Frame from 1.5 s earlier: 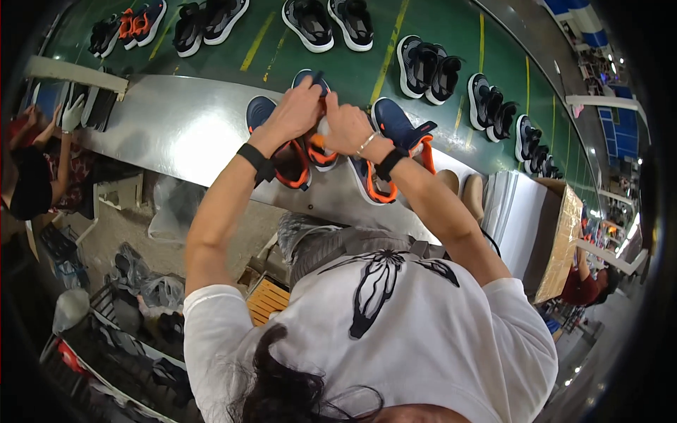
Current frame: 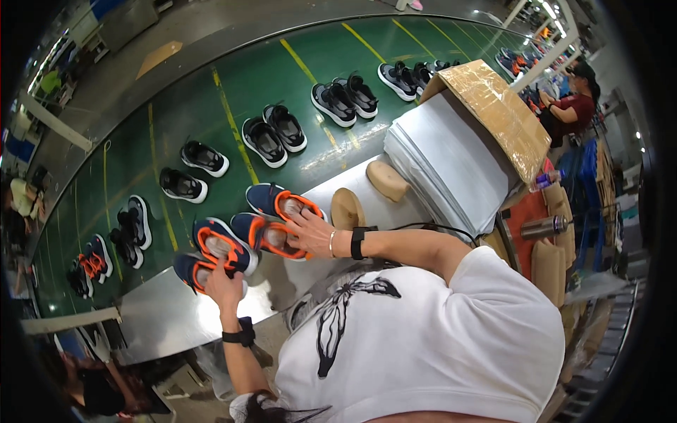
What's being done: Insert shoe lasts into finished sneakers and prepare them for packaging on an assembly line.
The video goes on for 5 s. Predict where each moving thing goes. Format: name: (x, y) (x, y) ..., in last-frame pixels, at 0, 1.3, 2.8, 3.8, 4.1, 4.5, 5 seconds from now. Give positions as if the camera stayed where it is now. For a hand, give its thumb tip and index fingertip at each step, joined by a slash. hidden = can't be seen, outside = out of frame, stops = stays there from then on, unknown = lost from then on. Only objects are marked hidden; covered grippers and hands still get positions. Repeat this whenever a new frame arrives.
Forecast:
pair of navy and orange sneakers: (215, 259) (317, 57) stops
pair of navy and orange sneakers: (277, 220) (365, 51) stops
pair of black sneakers: (345, 100) (353, 88) (491, 82) stops
pair of black sneakers: (404, 79) (409, 78) (540, 115) (535, 109) stops
pair of black sneakers: (274, 135) (274, 135) (274, 135) (184, 180) (153, 212) (181, 217) hidden
pair of black sneakers: (194, 172) (194, 172) (194, 172) (130, 226) (123, 231) (150, 242) hidden
left hand: (239, 274)/(224, 256) (359, 106)/(358, 86) (386, 92)/(383, 80) (158, 226)/(149, 228) (157, 241)/(144, 233) (270, 279)/(271, 268) (367, 311)/(377, 302)
right hand: (304, 252)/(298, 241) (426, 85)/(412, 80) (550, 89)/(544, 70) (209, 198)/(206, 185) (187, 223)/(173, 206) (345, 300)/(348, 293) (399, 376)/(401, 372)

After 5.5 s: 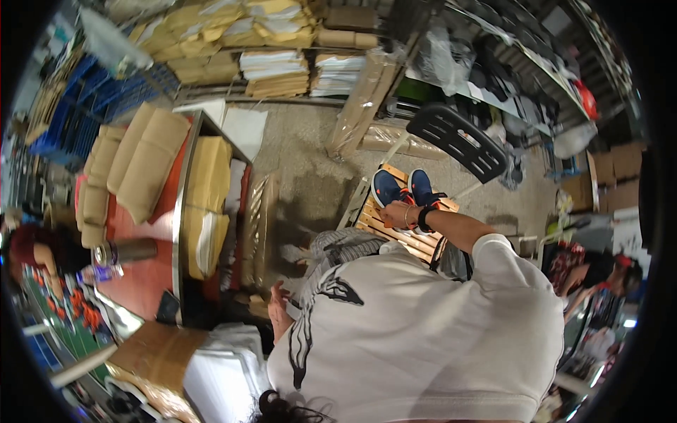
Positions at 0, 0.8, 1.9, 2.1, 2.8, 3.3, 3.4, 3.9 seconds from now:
left hand: (284, 295)/(282, 281) (278, 216)/(276, 212) (287, 195)/(286, 188) (290, 189)/(290, 182) (302, 162)/(302, 160) stops
right hand: (392, 220)/(387, 219) (351, 167)/(352, 166) (378, 110)/(384, 113) (370, 149)/(375, 151) (375, 151)/(373, 146) (375, 165)/(380, 166) (378, 164)/(380, 165) (375, 156)/(386, 153)

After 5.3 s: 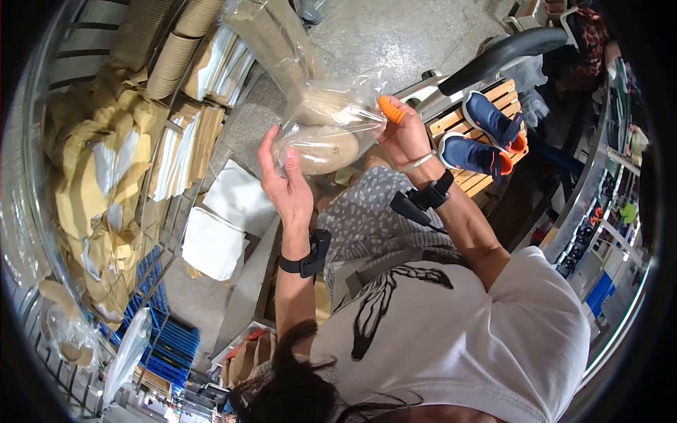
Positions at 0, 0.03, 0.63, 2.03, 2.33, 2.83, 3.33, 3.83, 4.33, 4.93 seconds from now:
plastic bag of stacked cardboard shoe inserts: (325, 127) (324, 131) (366, 243) (611, 309) (589, 259) (575, 226) (571, 244) (578, 237) (574, 219) (583, 244)
left hand: (292, 147)/(274, 128) (289, 151)/(272, 131) (293, 253)/(297, 237) unknown
right hand: (384, 99)/(377, 100) (386, 102)/(378, 102) (434, 175)/(428, 175) (525, 299)/(534, 284) (523, 289)/(522, 288) (526, 271)/(526, 270) (554, 267)/(556, 276) (576, 248)/(580, 250) (578, 213)/(583, 208) (567, 272)/(570, 267)

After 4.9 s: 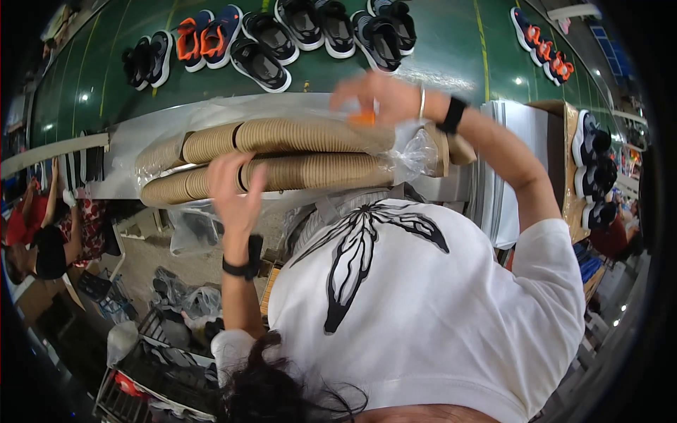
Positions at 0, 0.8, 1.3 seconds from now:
plastic bag of stacked cardboard shoe inserts: (280, 153) (339, 164) (344, 155)
left hand: (261, 170)/(249, 157) (386, 125)/(384, 123) (360, 133)/(360, 124)
right hand: (355, 121)/(338, 107) (380, 186)/(377, 173) (376, 157)/(372, 132)

